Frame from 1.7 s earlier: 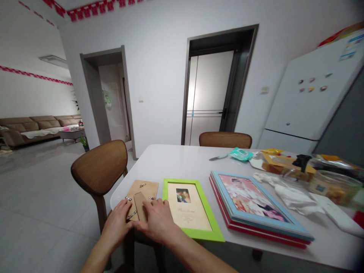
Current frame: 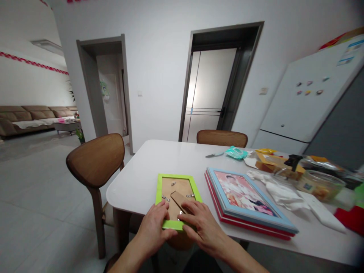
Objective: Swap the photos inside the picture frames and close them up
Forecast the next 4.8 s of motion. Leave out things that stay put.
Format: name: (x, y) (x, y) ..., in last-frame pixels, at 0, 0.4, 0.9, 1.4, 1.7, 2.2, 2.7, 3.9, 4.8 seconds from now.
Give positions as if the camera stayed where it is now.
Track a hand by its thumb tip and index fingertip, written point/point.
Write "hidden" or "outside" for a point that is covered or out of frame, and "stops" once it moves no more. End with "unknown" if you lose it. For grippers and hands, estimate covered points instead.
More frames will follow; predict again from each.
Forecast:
lime green picture frame: (178, 198) (177, 199) (179, 199) (179, 200) (179, 199) (180, 201) (178, 202) (187, 181) (249, 189)
left hand: (173, 235)/(172, 219) (174, 235)/(172, 220) (174, 234)/(172, 213) (173, 233)/(172, 211) (174, 233)/(173, 209) (172, 237)/(171, 217) (173, 238)/(171, 211) (190, 203)/(186, 198) (236, 197)/(225, 184)
right hand: (185, 225)/(177, 222) (190, 212)/(183, 204) (193, 192)/(190, 195) (192, 196)/(189, 197) (169, 197)/(167, 201) (173, 189)/(169, 187) (171, 182)/(173, 183) (200, 199)/(192, 196) (276, 194)/(270, 196)

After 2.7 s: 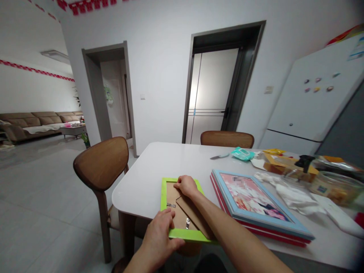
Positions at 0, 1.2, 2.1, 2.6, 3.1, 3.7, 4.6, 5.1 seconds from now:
lime green picture frame: (184, 206) (193, 184) (259, 192) (213, 174) (185, 162) (184, 153) (181, 161) (183, 178)
photo of woman in gown with cream card back: hidden hidden (260, 191) (214, 173) (185, 161) (184, 154) (181, 161) (184, 177)
light blue picture frame: (253, 197) (253, 197) (253, 197) (210, 181) (183, 171) hidden hidden (182, 163)
red picture frames: (253, 214) (253, 214) (253, 214) (212, 193) (184, 179) stops
left hand: (180, 243)/(177, 215) (196, 207)/(192, 202) (245, 200)/(232, 187) unknown
right hand: (176, 185)/(178, 186) (207, 203)/(199, 200) (288, 198)/(281, 200) unknown

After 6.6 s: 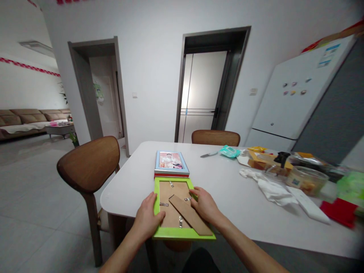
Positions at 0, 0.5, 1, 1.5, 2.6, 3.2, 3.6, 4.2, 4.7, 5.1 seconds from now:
lime green picture frame: (177, 204) (175, 205) (176, 205) (175, 205) (177, 206) (178, 206) (180, 207) (180, 207) (179, 204) (193, 198)
brown backing board with stand: (177, 204) (175, 205) (176, 205) (176, 205) (177, 206) (178, 206) (166, 194) (134, 198) stops
photo of woman in gown with cream card back: hidden hidden hidden hidden hidden hidden hidden (177, 203) (179, 204) (189, 196)
left hand: (163, 212)/(160, 195) (160, 211)/(157, 195) (160, 209)/(158, 196) (160, 211)/(158, 196) (161, 211)/(159, 196) (163, 209)/(159, 195) (148, 191)/(151, 193) (122, 194)/(119, 189) (190, 238)/(184, 218) (194, 215)/(184, 195)
right hand: (193, 199)/(188, 194) (180, 198)/(177, 193) (163, 201)/(163, 202) (172, 184)/(173, 188) (181, 226)/(177, 224) (186, 211)/(178, 199) (176, 193)/(172, 184) (187, 206)/(180, 204) (197, 203)/(196, 189) (203, 189)/(205, 176)

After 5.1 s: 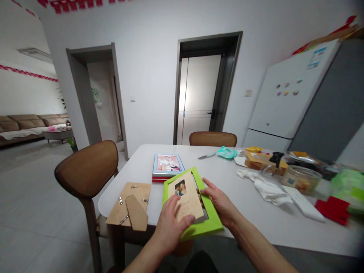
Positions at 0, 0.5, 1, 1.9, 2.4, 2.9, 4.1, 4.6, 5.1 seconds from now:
lime green picture frame: (189, 201) (187, 205) (188, 211) stops
brown backing board with stand: (131, 204) (131, 204) (131, 204) (131, 204) (131, 204) (131, 204) (131, 204) (131, 206) (153, 208)
photo of woman in gown with cream card back: (186, 199) (156, 200) (157, 208) (161, 185) (188, 206) (189, 207) (185, 209) stops
left hand: (191, 218)/(181, 198) (146, 204)/(142, 188) (137, 221)/(138, 207) (149, 202)/(153, 190) (167, 214)/(160, 199) (178, 238)/(171, 212) (186, 246)/(187, 228) (118, 226)/(123, 206) (143, 229)/(145, 210)
right hand: (200, 192)/(201, 179) (202, 197)/(202, 186) (206, 204)/(205, 196) (190, 202)/(185, 196) (199, 199)/(193, 190) (199, 200)/(188, 190) (194, 198)/(196, 193) (150, 217)/(149, 207) (168, 226)/(159, 214)

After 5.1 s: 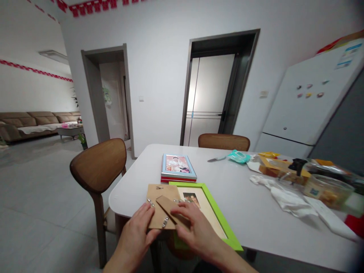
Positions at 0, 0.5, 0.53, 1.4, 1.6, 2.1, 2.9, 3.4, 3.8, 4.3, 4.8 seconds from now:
lime green picture frame: (197, 212) (194, 210) (194, 210) (189, 209) (189, 210) (188, 209) (189, 210) (188, 212) (188, 212) (192, 210) (233, 191)
brown backing board with stand: (166, 206) (194, 210) (195, 210) (189, 209) (190, 210) (189, 209) (189, 211) (188, 212) (188, 212) (197, 210) hidden
photo of woman in gown with cream card back: (198, 211) hidden hidden hidden hidden hidden hidden hidden hidden hidden (232, 190)
left hand: (153, 227)/(155, 208) (193, 237)/(192, 224) (194, 239)/(192, 225) (185, 248)/(184, 231) (185, 250)/(185, 232) (185, 249)/(184, 234) (182, 249)/(181, 238) (182, 251)/(184, 224) (183, 254)/(182, 226) (196, 248)/(204, 233) (230, 201)/(217, 184)
right hand: (180, 226)/(170, 214) (214, 230)/(203, 220) (214, 230)/(202, 220) (198, 242)/(188, 234) (209, 214)/(201, 208) (208, 210)/(201, 210) (178, 211)/(172, 210) (180, 190)/(182, 193) (180, 183)/(180, 181) (221, 199)/(214, 201) (257, 202)/(248, 194)

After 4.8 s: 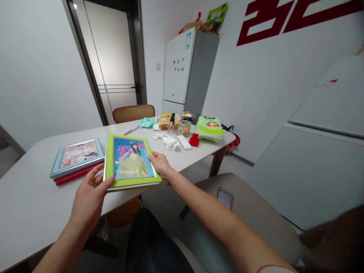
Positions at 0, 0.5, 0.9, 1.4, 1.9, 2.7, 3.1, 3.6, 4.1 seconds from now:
lime green picture frame: (131, 160) (146, 157) (148, 159) stops
photo of woman in gown with cream card back: (131, 159) (145, 156) (148, 158) stops
light blue picture frame: (78, 155) (78, 155) (79, 156) (85, 160) (74, 199) (93, 209) stops
left hand: (115, 175)/(106, 164) (134, 170)/(131, 161) (81, 171)/(76, 159) (68, 187)/(68, 179) (2, 199)/(21, 177) (50, 234)/(45, 214) (53, 240)/(48, 215) (52, 243)/(48, 215) (53, 242)/(51, 216)
right hand: (148, 159)/(143, 156) (155, 148)/(157, 148) (124, 145)/(126, 143) unknown

